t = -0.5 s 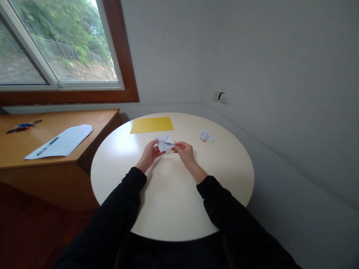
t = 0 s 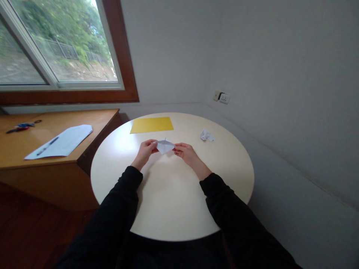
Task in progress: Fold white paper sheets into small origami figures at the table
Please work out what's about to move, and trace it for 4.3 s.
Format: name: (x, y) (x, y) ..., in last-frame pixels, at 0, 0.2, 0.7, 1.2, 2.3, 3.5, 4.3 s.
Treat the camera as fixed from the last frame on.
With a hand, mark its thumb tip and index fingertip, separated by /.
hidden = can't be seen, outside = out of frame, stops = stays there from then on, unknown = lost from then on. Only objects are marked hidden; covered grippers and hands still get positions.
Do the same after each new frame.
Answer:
folded white origami paper: (165, 146) (166, 146) (166, 146) (167, 145) (170, 145) (169, 141) (168, 133)
left hand: (158, 143)/(159, 143) (157, 143)/(160, 142) (158, 144)/(161, 143) (158, 144)/(161, 142) (162, 146)/(165, 144) (166, 142)/(165, 139) (167, 132)/(165, 131)
right hand: (174, 147)/(175, 146) (175, 147)/(176, 145) (175, 146)/(176, 145) (177, 145)/(177, 142) (179, 143)/(178, 143) (174, 143)/(173, 138) (173, 133)/(172, 131)

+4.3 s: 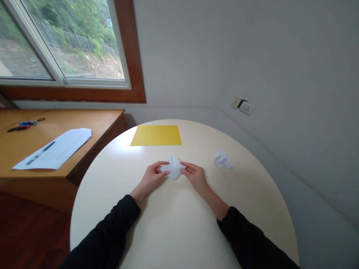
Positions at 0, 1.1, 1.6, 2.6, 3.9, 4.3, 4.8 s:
folded white origami paper: (173, 168) (171, 140) (170, 142) (171, 143) (172, 144) (173, 146) (172, 149)
left hand: (171, 171)/(170, 164) (169, 141)/(169, 139) (167, 143)/(168, 140) (168, 145)/(170, 141) (169, 146)/(172, 144) (171, 149)/(173, 148) (171, 148)/(174, 150)
right hand: (180, 170)/(179, 163) (175, 142)/(174, 140) (174, 144)/(174, 140) (173, 146)/(173, 143) (173, 145)/(175, 142) (173, 145)/(174, 143) (173, 144)/(172, 145)

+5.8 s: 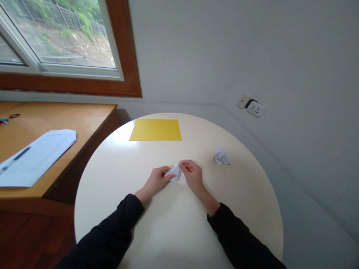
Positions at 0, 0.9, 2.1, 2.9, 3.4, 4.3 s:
left hand: (175, 174)/(174, 176) (176, 181)/(181, 167) (175, 175)/(176, 166) (169, 173)/(174, 167) (172, 173)/(175, 167) (171, 172)/(174, 173)
right hand: (180, 163)/(180, 164) (174, 178)/(177, 175) (174, 178)/(178, 173) (178, 177)/(180, 171) (180, 173)/(178, 169) (176, 175)/(174, 177)

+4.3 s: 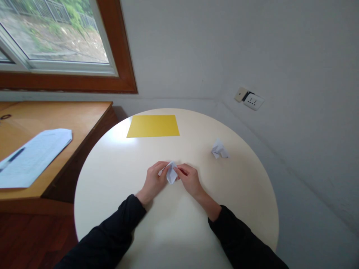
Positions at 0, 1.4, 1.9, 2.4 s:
left hand: (170, 166)/(172, 167) (171, 170)/(175, 165) (169, 175)/(181, 167) (169, 179)/(181, 173)
right hand: (174, 168)/(173, 171) (176, 169)/(173, 168) (179, 171)/(175, 170) (179, 176)/(177, 177)

